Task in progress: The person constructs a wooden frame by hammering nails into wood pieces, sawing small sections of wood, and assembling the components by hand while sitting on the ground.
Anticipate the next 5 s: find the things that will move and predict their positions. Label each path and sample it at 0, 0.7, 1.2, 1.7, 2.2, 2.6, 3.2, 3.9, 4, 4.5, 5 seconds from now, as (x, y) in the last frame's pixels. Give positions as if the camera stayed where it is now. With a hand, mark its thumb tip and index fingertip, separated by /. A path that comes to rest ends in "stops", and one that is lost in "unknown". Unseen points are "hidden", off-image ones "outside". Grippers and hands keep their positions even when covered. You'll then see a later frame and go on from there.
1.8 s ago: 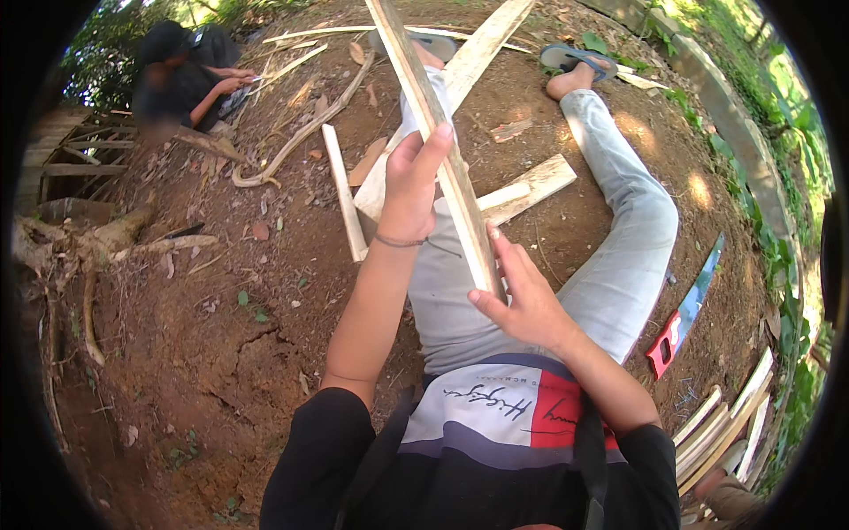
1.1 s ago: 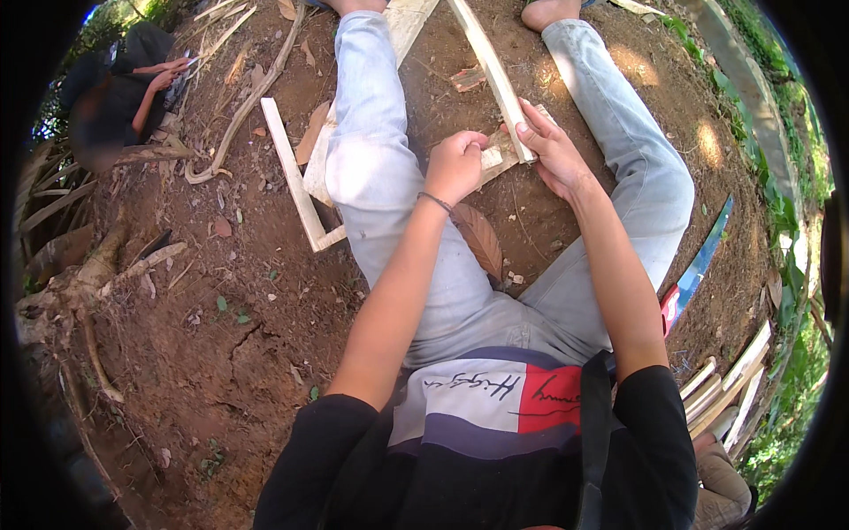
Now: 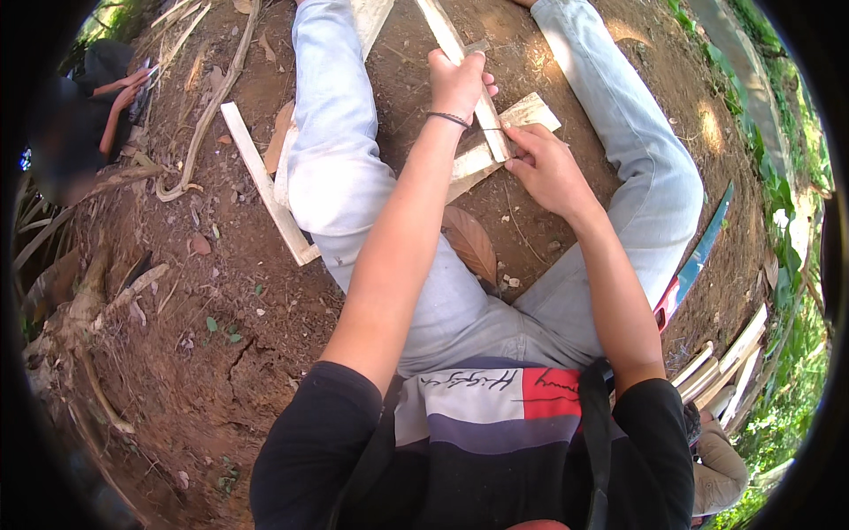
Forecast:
weathered wooden slat: (459, 60) (449, 61) (448, 59) outside (467, 30) (430, 24) (446, 54) (419, 34) (427, 31) stops
left hand: (479, 54)/(462, 54) (471, 57)/(451, 55) (471, 57)/(451, 53) outside outside (450, 4)/(456, 22) (465, 11)/(448, 22) (450, 31)/(434, 32) (455, 31)/(440, 31) (467, 32)/(456, 32) (465, 35)/(457, 36)
right hand: (511, 164)/(504, 127) (508, 166)/(506, 132) (500, 169)/(503, 134) (696, 78)/(632, 37) (579, 138)/(545, 96) (498, 119)/(497, 83) (499, 150)/(489, 110) (508, 144)/(497, 120) stops

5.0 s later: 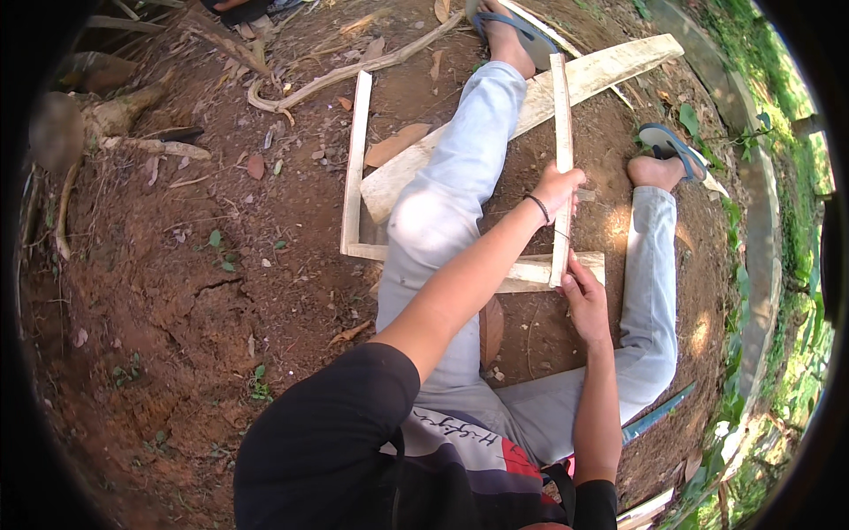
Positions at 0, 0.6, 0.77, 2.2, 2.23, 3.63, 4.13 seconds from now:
weathered wooden slat: (564, 162) (573, 167) (593, 174) (563, 170) (562, 167) (562, 183) (566, 182)
left hand: (584, 178)/(577, 173) (593, 170)/(587, 167) (604, 199)/(592, 186) (554, 196)/(541, 174) (550, 186)/(538, 168) (537, 200)/(528, 188) (536, 231)/(513, 199)
right hand: (565, 277)/(567, 255) (560, 277)/(570, 250) (565, 286)/(581, 257) (555, 491)/(556, 494) (553, 493)/(555, 496) (549, 484)/(553, 490) (549, 480)/(549, 489)

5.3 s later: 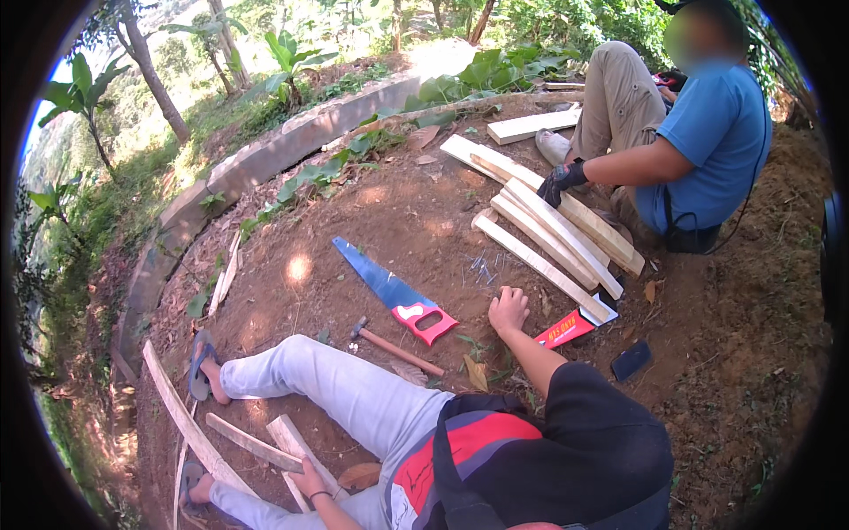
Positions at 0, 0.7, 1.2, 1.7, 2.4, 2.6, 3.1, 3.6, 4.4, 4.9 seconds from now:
small metal nail: hidden hidden hidden hidden hidden hidden hidden (481, 257) (467, 257) (347, 434)
left hand: (303, 457)/(292, 464) (282, 474)/(284, 479) (287, 476)/(285, 479) (290, 477)/(287, 480) (291, 477)/(289, 479) (290, 477)/(288, 479) (293, 477)/(290, 479) (293, 476)/(290, 479) (293, 476)/(292, 480) (348, 440)/(341, 427)
right hand: (495, 300)/(503, 292) (535, 275)/(537, 274) (507, 267)/(510, 267) (502, 263)/(505, 259) (493, 265)/(494, 262) (498, 254)/(492, 245) (505, 251)/(502, 247) (489, 255)/(483, 252) (470, 253)/(468, 259) (353, 434)/(359, 441)

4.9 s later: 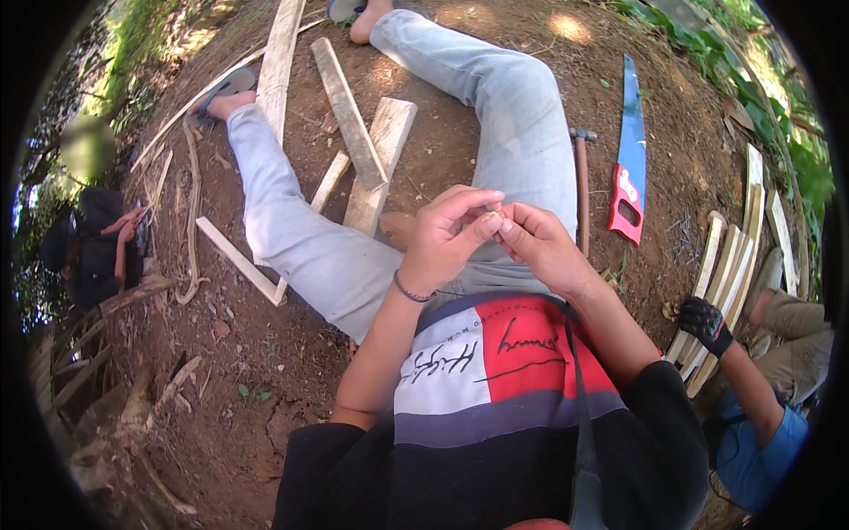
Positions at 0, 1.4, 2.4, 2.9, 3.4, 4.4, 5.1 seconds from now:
weathered wooden slat: (349, 113) (349, 113) (349, 113) (357, 93) (278, 183) (336, 211) (346, 197)
wooden-handled hammer: (582, 189) (614, 122) (364, 73) (361, 51) (300, 88) (308, 243) (323, 86)
small metal nail: (495, 212) (375, 180) (388, 168) (388, 177) (245, 324) hidden hidden
left hand: (492, 221)/(497, 198) (376, 177)/(373, 174) (392, 171)/(391, 171) (385, 182)/(385, 180) (245, 331)/(248, 323) (360, 441)/(345, 434) (322, 206)/(318, 212)
right hand: (501, 220)/(491, 230) (616, 161)/(605, 164) (365, 103)/(386, 101) (351, 78)/(351, 74) (284, 122)/(284, 110) (327, 208)/(319, 209) (351, 113)/(345, 105)

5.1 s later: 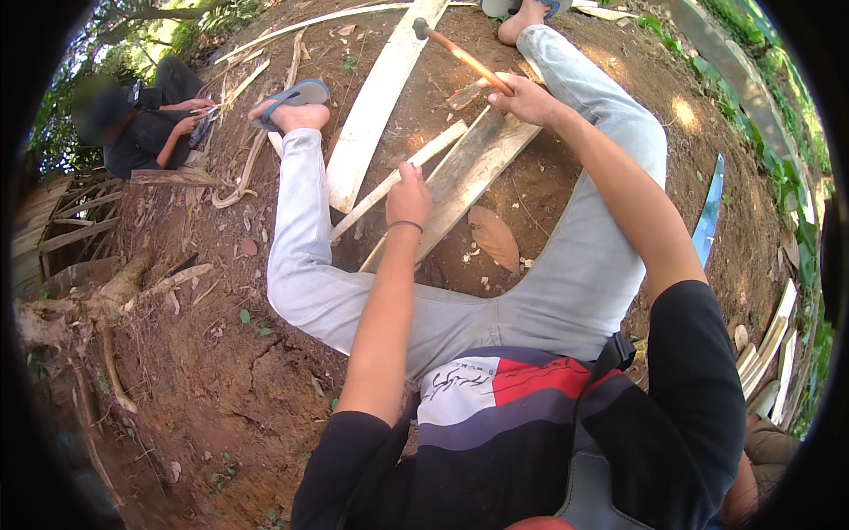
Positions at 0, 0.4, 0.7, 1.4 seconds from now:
weathered wooden slat: (451, 172) (452, 211) (452, 205) (464, 185)
wooden-handled hammer: (471, 62) (460, 116) (460, 120) (477, 111)
left hand: (418, 170)/(410, 174) (416, 194)/(411, 199) (410, 196)/(404, 202) (476, 151)/(476, 148)
right hand: (489, 99)/(484, 89) (489, 144)/(486, 134) (489, 151)/(489, 141) (493, 148)/(494, 147)

